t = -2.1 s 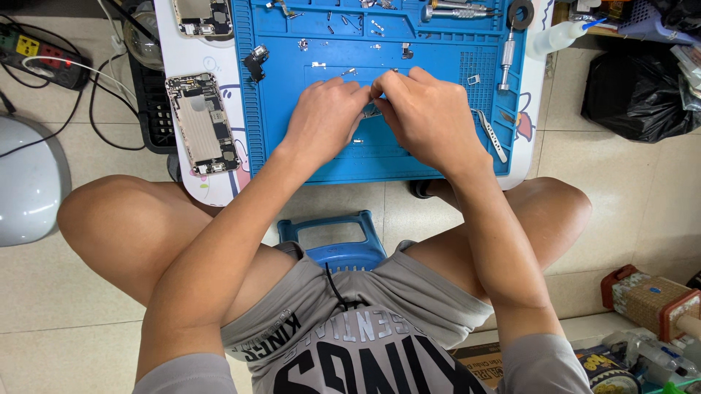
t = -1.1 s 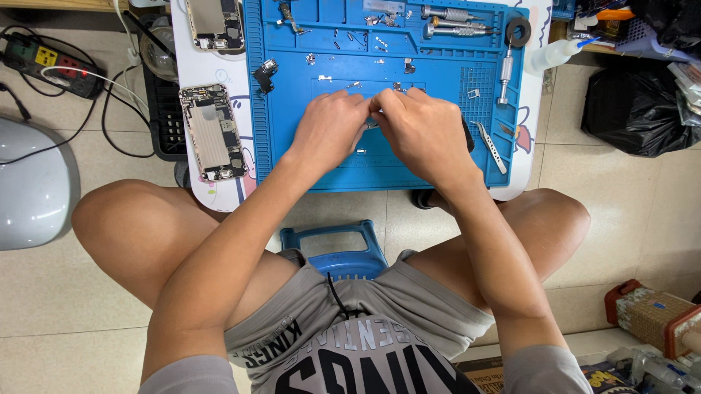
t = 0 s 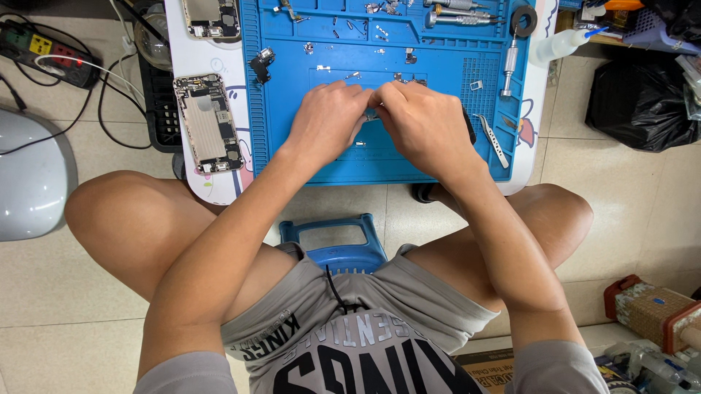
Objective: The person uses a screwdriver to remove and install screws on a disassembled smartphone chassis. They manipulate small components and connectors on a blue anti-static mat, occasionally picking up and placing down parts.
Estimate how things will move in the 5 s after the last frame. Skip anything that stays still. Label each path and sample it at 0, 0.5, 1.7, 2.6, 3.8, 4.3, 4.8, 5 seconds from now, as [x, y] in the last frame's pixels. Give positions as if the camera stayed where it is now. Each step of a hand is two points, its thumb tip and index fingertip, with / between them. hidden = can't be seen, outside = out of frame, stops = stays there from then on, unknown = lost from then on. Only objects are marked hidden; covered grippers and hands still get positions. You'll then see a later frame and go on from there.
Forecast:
right hand: [382, 101]/[383, 107] [381, 101]/[383, 102] [393, 102]/[393, 93] [384, 100]/[380, 97] [383, 106]/[383, 109] [384, 109]/[384, 107] [387, 106]/[390, 104] [384, 101]/[391, 103]

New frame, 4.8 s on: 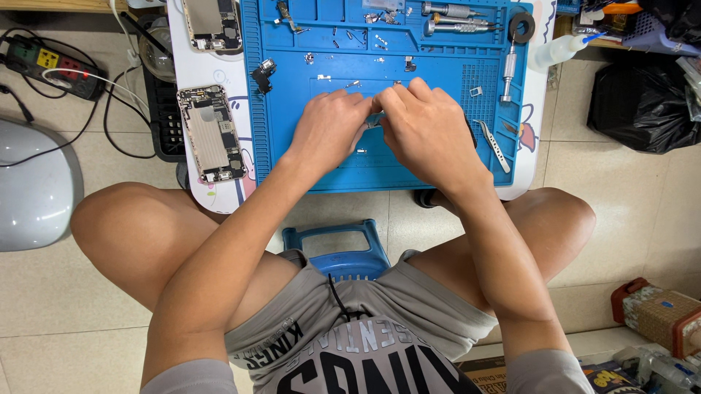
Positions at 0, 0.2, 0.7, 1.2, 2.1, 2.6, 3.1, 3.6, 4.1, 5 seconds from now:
right hand: [387, 115]/[389, 114] [383, 110]/[390, 112] [383, 117]/[384, 115] [379, 120]/[381, 120] [374, 107]/[392, 116] [375, 102]/[390, 114] [396, 114]/[385, 115] stops

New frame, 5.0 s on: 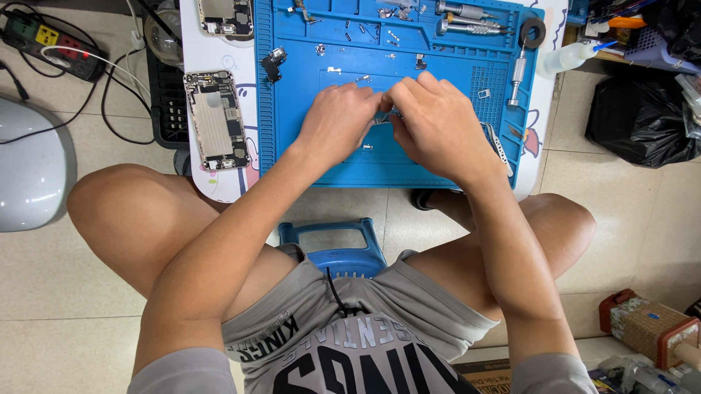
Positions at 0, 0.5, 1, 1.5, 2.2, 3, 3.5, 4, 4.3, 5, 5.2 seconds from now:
left hand: [368, 111]/[370, 111] [368, 108]/[370, 111] [368, 114]/[369, 116] [369, 117]/[375, 110] [367, 118]/[377, 106] [369, 119]/[380, 105] [370, 119]/[380, 108] [369, 120]/[378, 112] [369, 117]/[377, 112] [376, 125]/[377, 114] [381, 122]/[374, 112]
right hand: [403, 109]/[395, 106] [404, 111]/[394, 103] [391, 108]/[392, 111] [397, 107]/[401, 111] [392, 101]/[400, 112] [393, 104]/[398, 109] [400, 107]/[399, 106] [396, 108]/[402, 112] [395, 101]/[401, 110] [470, 104]/[478, 91] [482, 103]/[491, 107]

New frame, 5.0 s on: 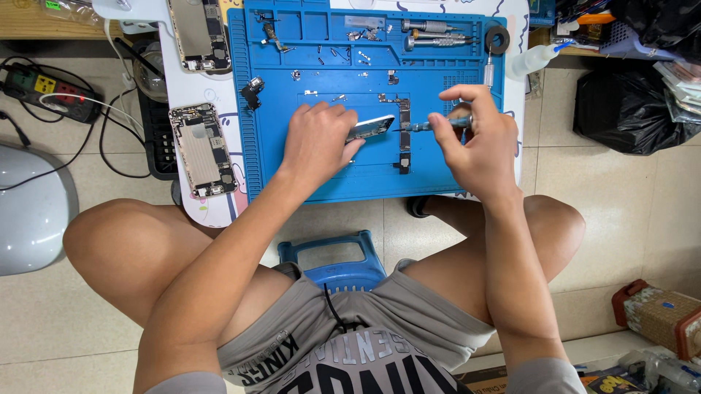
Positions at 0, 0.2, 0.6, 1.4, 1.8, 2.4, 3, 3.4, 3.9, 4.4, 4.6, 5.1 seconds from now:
blue-grey precision screwdriver: [444, 124] [451, 121] [468, 108] [439, 82] [372, 45] [363, 53] [377, 53] [396, 126] [394, 127] [397, 129] [399, 126] [408, 126]
left hand: [353, 140]/[353, 130] [358, 136]/[350, 128] [357, 135]/[349, 131] [347, 138]/[354, 132] [333, 137]/[349, 134] [326, 140]/[348, 137] [346, 142]/[359, 128] [373, 131]/[372, 119] [373, 126]/[378, 126] [374, 124]/[376, 130] [371, 125]/[373, 129] [368, 122]/[373, 125]
right hand: [434, 113]/[440, 101] [446, 111]/[456, 114] [495, 84]/[477, 100] [421, 66]/[409, 70] [366, 49]/[375, 46] [368, 54]/[371, 47] [381, 63]/[382, 54] [395, 127]/[394, 124] [391, 130]/[390, 130] [392, 134]/[389, 137] [390, 133]/[385, 137] [390, 128]/[389, 130]

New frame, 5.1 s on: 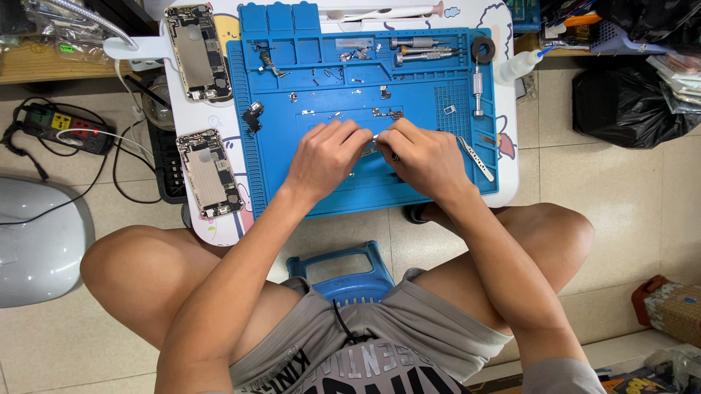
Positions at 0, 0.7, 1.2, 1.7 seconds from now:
silver smartphone chassis: [365, 148] [352, 143] stops
blue-grey precision screwdriver: [403, 137] [416, 136] [377, 159] [358, 141]
left hand: [365, 136]/[369, 139] [346, 139]/[363, 130] stops
right hand: [386, 141]/[385, 143] [385, 149]/[379, 147] [367, 160]/[365, 159] [362, 151]/[361, 158]

